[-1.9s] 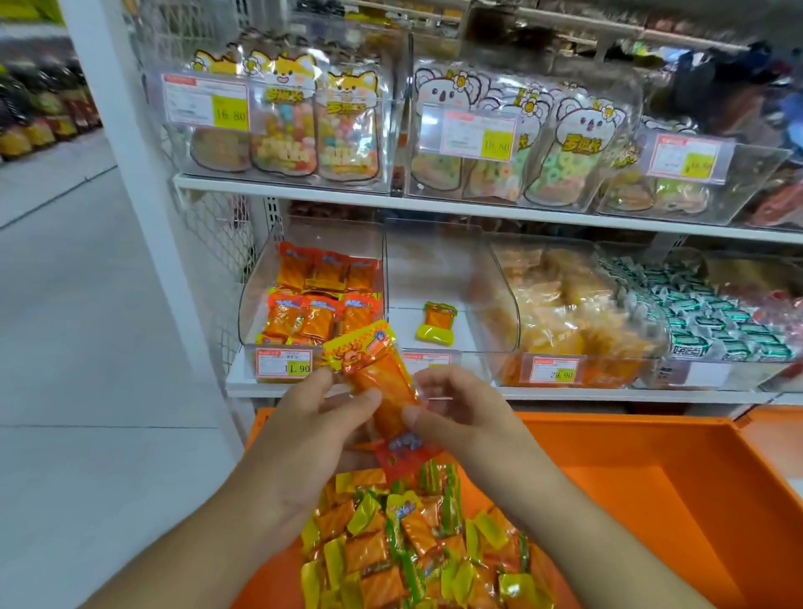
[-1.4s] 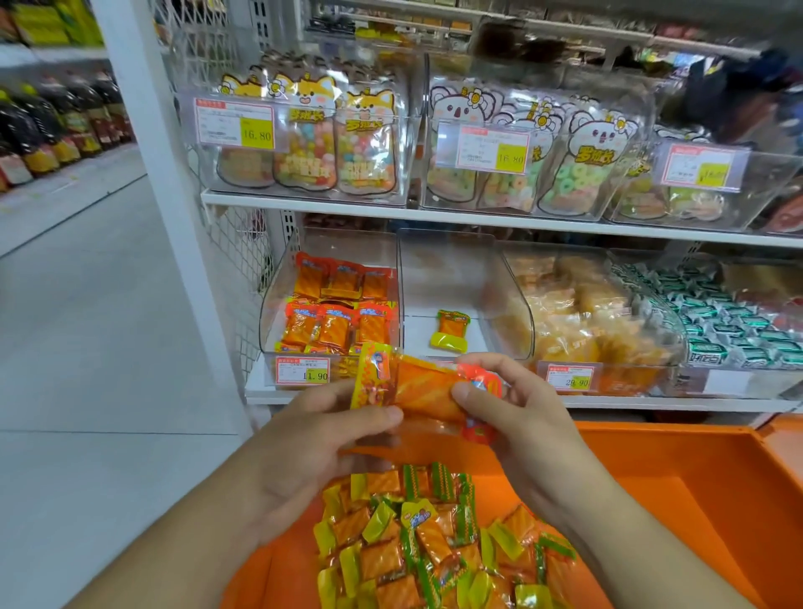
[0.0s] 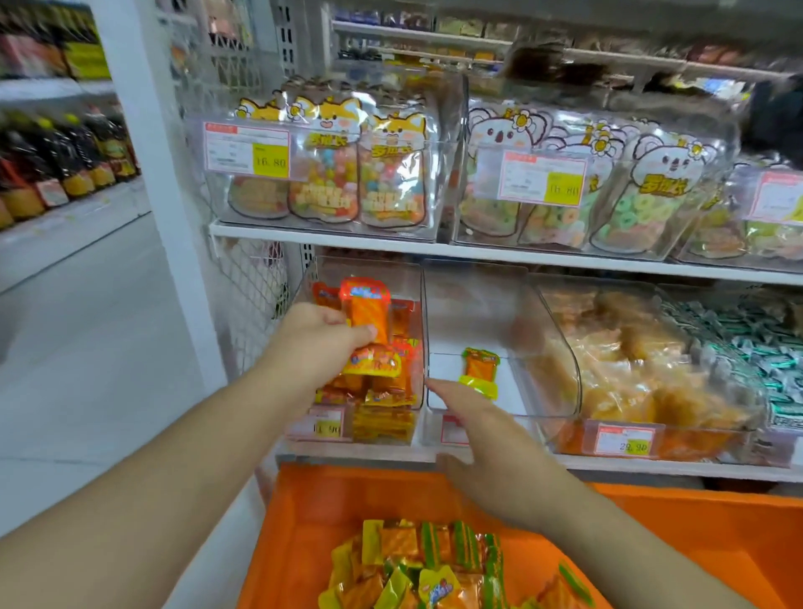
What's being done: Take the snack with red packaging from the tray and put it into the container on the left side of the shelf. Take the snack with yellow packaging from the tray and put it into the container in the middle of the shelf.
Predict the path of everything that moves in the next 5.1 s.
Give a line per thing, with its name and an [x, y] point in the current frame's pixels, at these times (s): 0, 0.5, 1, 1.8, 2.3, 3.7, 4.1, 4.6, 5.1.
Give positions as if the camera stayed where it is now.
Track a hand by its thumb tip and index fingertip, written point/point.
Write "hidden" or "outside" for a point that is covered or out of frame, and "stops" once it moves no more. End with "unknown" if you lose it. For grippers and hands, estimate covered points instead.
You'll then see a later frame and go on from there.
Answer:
red snack packet: [369, 326] hidden hidden [397, 312] stops

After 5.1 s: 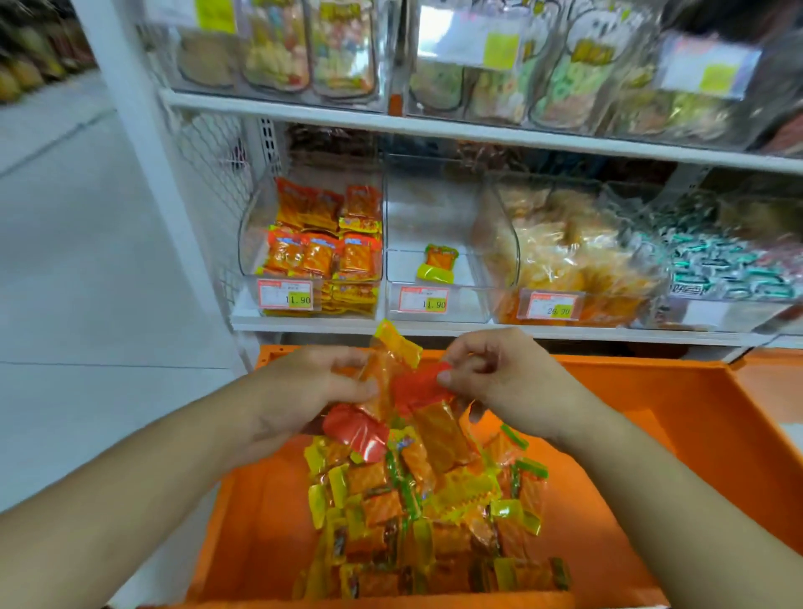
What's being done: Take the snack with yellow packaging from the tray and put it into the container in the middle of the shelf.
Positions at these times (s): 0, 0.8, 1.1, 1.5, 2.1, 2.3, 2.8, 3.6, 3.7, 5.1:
bunch of red snack packets: [404, 412] [394, 375] [393, 342] [393, 374] [406, 321] [374, 334] [372, 339] [313, 181] [317, 188] [323, 197]
left hand: [377, 398]/[384, 374] [383, 371]/[394, 359] [374, 368]/[378, 313] [381, 408]/[397, 361] [386, 355]/[404, 336] [382, 351]/[400, 339] [366, 342]/[384, 332] [307, 169]/[305, 175] [308, 173]/[308, 181] [337, 223]/[315, 193]
right hand: [441, 376]/[450, 379] [423, 379]/[407, 333] [420, 351]/[419, 315] [399, 377]/[394, 346] [393, 347]/[421, 347] [360, 388]/[381, 335] [394, 358]/[399, 334] unknown

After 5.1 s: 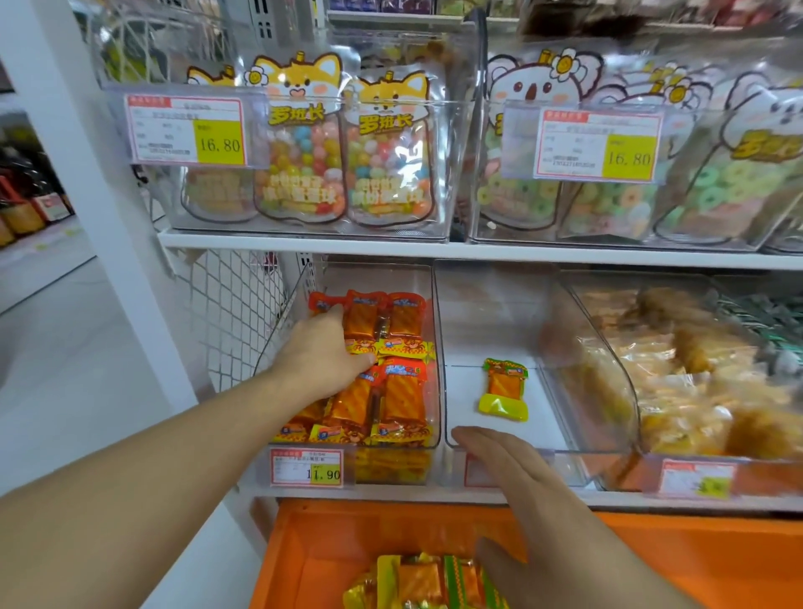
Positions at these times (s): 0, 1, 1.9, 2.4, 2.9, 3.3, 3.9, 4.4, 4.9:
left hand: [379, 353]/[352, 314] outside outside outside [432, 597]/outside outside outside outside [460, 607]/[473, 583]
right hand: [461, 535]/[445, 435] outside outside outside outside outside [581, 544]/[601, 569] outside outside

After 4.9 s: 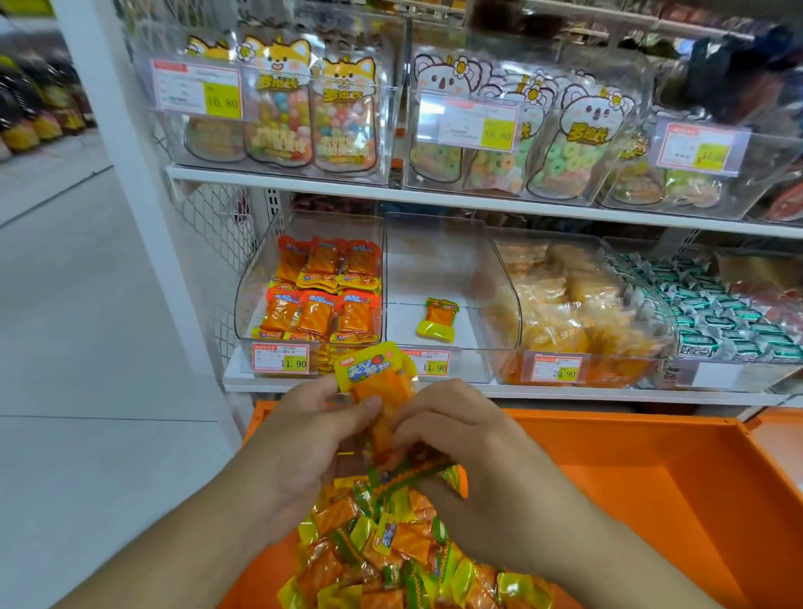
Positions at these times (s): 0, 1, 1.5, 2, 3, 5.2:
pair of yellow snack packets: [389, 408] [435, 294] [405, 292] [404, 301] stops
single yellow snack packet: [438, 319] [438, 319] [438, 319] [436, 319] [437, 341] [405, 284]
left hand: [379, 403]/[389, 395] [388, 333]/[386, 285] unknown
right hand: [430, 481]/[399, 456] [439, 293]/[458, 286] [410, 289]/[417, 283] [423, 300]/[430, 283] [432, 332]/[458, 333] [397, 287]/[404, 262]

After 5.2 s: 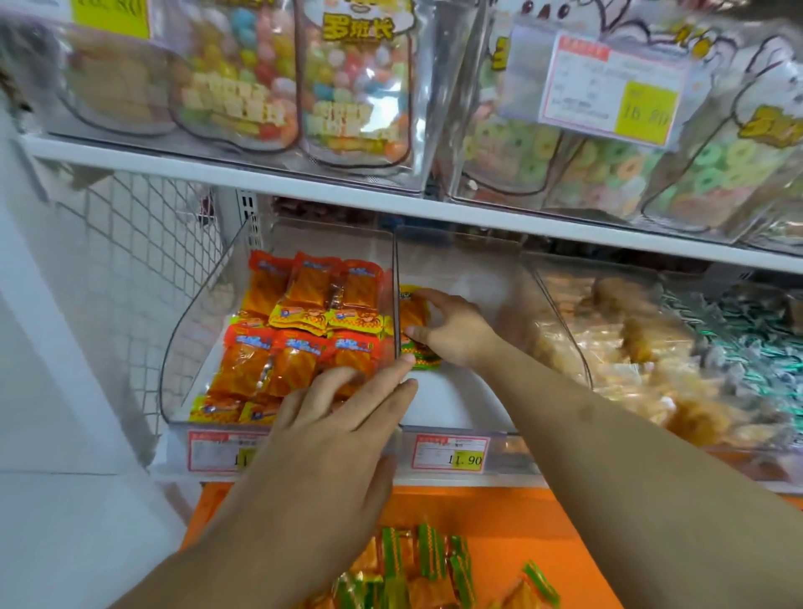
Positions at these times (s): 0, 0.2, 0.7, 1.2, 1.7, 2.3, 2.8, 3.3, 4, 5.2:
bunch of yellow snack packets: hidden hidden hidden hidden [380, 563] [396, 601] outside outside outside outside
left hand: [387, 464]/[409, 386] [398, 464]/[414, 387] [437, 596]/[443, 523] outside/[355, 602] [354, 594]/[357, 536] [350, 585]/[346, 591] outside outside outside outside
right hand: [406, 326]/[415, 292] [419, 325]/[426, 291] [500, 533]/[493, 495] outside/[446, 608] [411, 606]/[401, 542] outside outside outside [619, 593]/[616, 567] outside/[535, 593]

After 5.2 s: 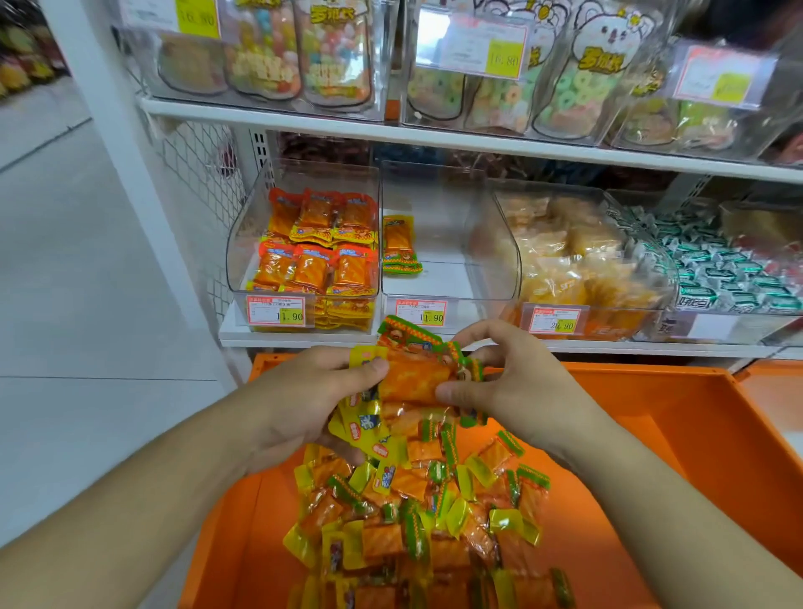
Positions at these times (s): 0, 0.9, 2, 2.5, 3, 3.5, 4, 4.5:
bunch of yellow snack packets: [408, 383] [416, 398] [407, 375] [417, 353] [417, 346] [437, 279] [462, 244] [460, 258]
left hand: [390, 366]/[403, 377] [421, 420]/[436, 395] [416, 340]/[406, 346] [421, 375]/[418, 350] [424, 361]/[419, 325] [460, 278]/[425, 258] [467, 241]/[449, 234] [456, 248]/[440, 251]
right hand: [433, 392]/[452, 347] [431, 354]/[432, 352] [390, 418]/[408, 357] [384, 402]/[419, 332] [414, 391]/[427, 341] [491, 318]/[501, 244] [505, 306]/[519, 234] [511, 300]/[523, 229]

